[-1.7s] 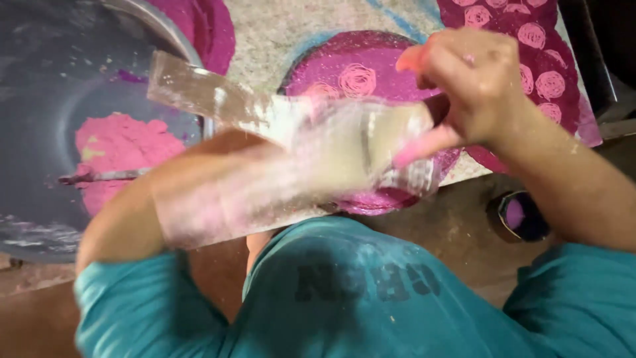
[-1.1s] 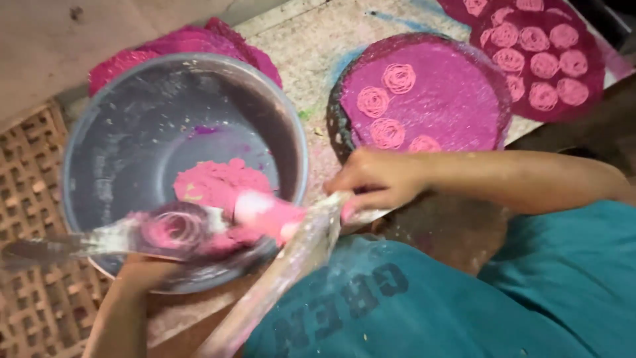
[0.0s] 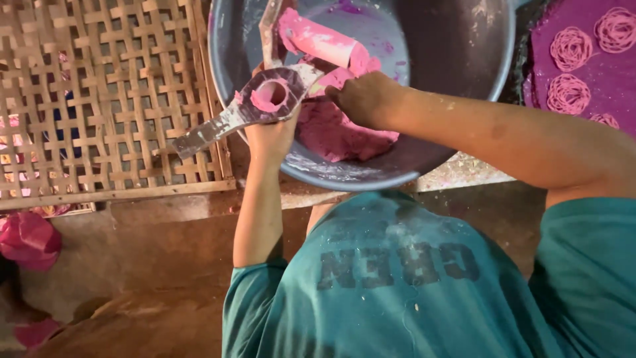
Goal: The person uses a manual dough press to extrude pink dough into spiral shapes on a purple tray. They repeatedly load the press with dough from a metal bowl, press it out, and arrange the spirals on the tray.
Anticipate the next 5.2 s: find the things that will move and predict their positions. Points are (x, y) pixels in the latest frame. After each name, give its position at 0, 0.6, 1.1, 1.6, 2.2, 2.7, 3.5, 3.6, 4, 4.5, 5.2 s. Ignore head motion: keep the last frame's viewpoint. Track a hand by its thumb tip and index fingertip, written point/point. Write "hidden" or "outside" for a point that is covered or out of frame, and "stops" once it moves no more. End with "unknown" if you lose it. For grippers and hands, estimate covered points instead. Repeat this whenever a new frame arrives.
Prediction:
wooden hand dough press: (276, 82) (276, 79) (339, 124) (336, 112) (330, 112) (320, 97) (285, 58) (278, 50) (267, 40) (443, 121) outside
flat dough knife: hidden (358, 144) (426, 115) (402, 116) (391, 111) (369, 102) (320, 83) (329, 104) (336, 112) (318, 147) (318, 147)
left hand: (300, 93)/(285, 77) (300, 84)/(283, 65) (359, 146)/(341, 94) (356, 137)/(347, 96) (351, 136)/(336, 83) (339, 146)/(323, 75) (299, 75)/(262, 15) (289, 71)/(243, 3) (269, 57)/(220, 1) (395, 167)/(410, 151) outside
right hand: (349, 105)/(336, 93) (363, 170)/(346, 144) (469, 124)/(450, 110) (477, 137)/(453, 115) (477, 136)/(451, 120) (480, 126)/(447, 110) (369, 136)/(350, 99) (372, 137)/(360, 109) (368, 142)/(356, 115) (562, 93)/(528, 12) outside

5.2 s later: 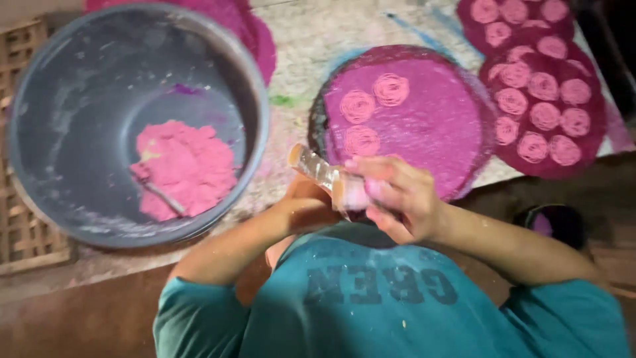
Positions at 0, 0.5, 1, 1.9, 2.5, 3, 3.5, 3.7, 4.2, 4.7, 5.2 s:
wooden hand dough press: (343, 187) (433, 135) (532, 131) (392, 115) (395, 115) (393, 112) (405, 106) (412, 103) (414, 99) (397, 87) (402, 82)
round purple tray: (402, 129) (402, 129) (396, 118) (396, 102) stops
left hand: (364, 210)/(366, 183) (358, 164)/(341, 133) (318, 112)/(316, 95) (328, 60)/(343, 63) (324, 56)/(340, 61) (322, 52)/(340, 57) (354, 79)/(374, 89) (359, 100)/(374, 104) (342, 65)/(366, 51) (331, 29)/(348, 42) (330, 24)/(348, 38)
right hand: (366, 211)/(363, 185) (477, 218)/(434, 184) (512, 194)/(496, 164) (433, 135)/(430, 174) (433, 131)/(438, 171) (430, 125)/(434, 162) (443, 126)/(444, 152) (442, 126)/(439, 146) (453, 119)/(434, 150) (430, 95)/(432, 129) (436, 91)/(439, 124)

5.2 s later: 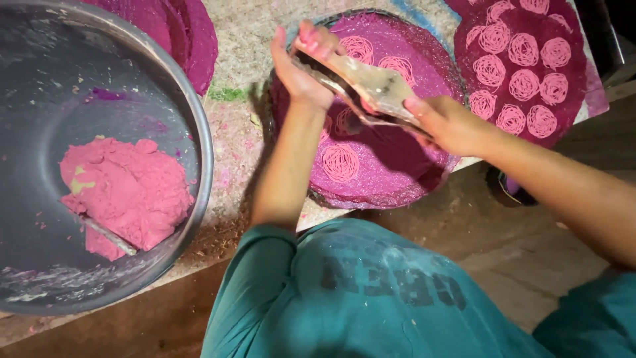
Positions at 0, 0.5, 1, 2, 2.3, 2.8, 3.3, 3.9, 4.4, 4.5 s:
wooden hand dough press: (373, 92) (375, 86) (388, 81) (272, 258) (113, 322) outside outside outside outside outside
flat dough knife: (108, 236) (108, 236) (108, 236) (108, 236) (108, 236) (40, 222) outside (3, 234) (9, 259) outside
left hand: (279, 27)/(303, 43) (287, 19)/(309, 37) (336, 50)/(367, 67) (213, 243)/(211, 210) (67, 241)/(75, 217) outside outside outside outside outside
right hand: (413, 100)/(418, 132) (419, 94)/(425, 125) (430, 95)/(428, 109) (312, 288)/(290, 180) outside/(159, 353) outside outside (17, 245)/(21, 231) outside outside

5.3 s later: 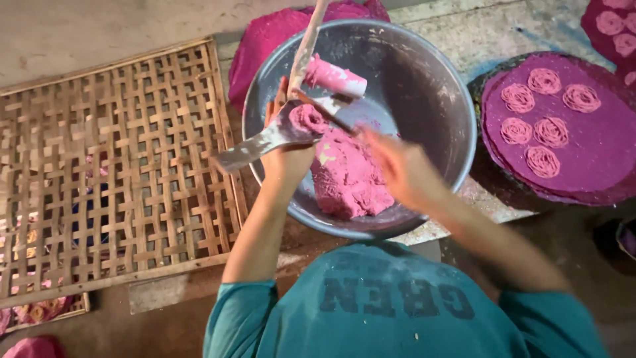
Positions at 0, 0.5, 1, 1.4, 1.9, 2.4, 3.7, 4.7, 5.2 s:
wooden hand dough press: (300, 111) (301, 102) (331, 130) (322, 133) (296, 112) (293, 99) (632, 156) (619, 123) (590, 118)
flat dough knife: (333, 117) (342, 138) (395, 133) (389, 129) (337, 118) (395, 161) stops
left hand: (306, 121)/(291, 93) (310, 109)/(271, 68) (346, 150)/(340, 119) (333, 147)/(328, 119) (306, 126)/(266, 82) (302, 138)/(300, 119) (491, 173)/(482, 147) (556, 60)/(596, 46) (526, 65)/(542, 66)
right hand: (374, 154)/(362, 128) (363, 157)/(357, 134) (374, 151)/(369, 145) (392, 149)/(379, 137) (370, 142)/(362, 123) (369, 156)/(362, 123) outside/(617, 194) outside/(606, 167) (626, 134)/(605, 169)

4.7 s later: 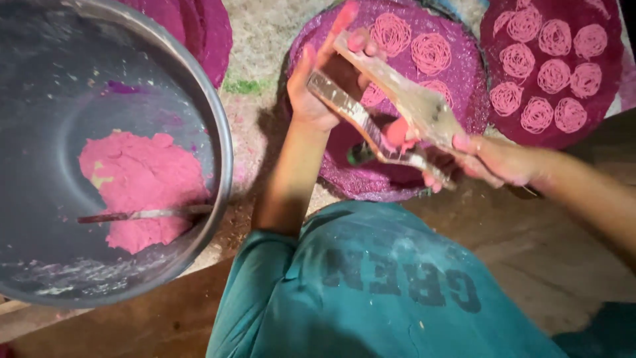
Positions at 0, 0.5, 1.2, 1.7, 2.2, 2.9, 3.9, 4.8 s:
wooden hand dough press: (402, 119) (384, 106) (369, 100) (388, 93) (394, 87) (414, 98) (424, 88) (448, 73)
left hand: (296, 45)/(348, 13) (288, 42)/(309, 40) (258, 23)/(288, 31) (292, 29)/(327, 29) (329, 122)/(329, 94) (337, 21)/(356, 36) (342, 4)/(361, 26) (388, 89)/(395, 79)
right hand: (449, 133)/(416, 159) (427, 120)/(421, 157) (414, 120)/(414, 156) (432, 115)/(425, 140) (432, 114)/(422, 131) (460, 116)/(452, 156) (472, 105)/(464, 147) (483, 98)/(474, 120)

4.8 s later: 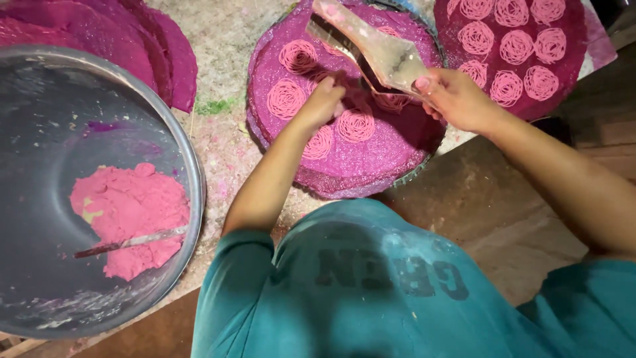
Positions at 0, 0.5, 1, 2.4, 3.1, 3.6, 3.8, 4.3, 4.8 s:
wooden hand dough press: (386, 62) (398, 114) (400, 100) (420, 89) (536, 112) (556, 117) (558, 117) (489, 15) outside
left hand: (345, 87)/(352, 78) (311, 44)/(337, 49) (311, 40)/(334, 59) (374, 93)/(385, 94) (391, 110)/(392, 104) (403, 122)/(417, 114) (405, 116)/(421, 106) (350, 138)/(352, 119) (344, 220)/(334, 204)
right hand: (420, 78)/(421, 101) (449, 112)/(443, 153) (439, 111)/(438, 133) (460, 107)/(465, 125) (544, 159)/(503, 151) (564, 162)/(523, 149) (564, 165)/(522, 154) (498, 52)/(502, 47) outside

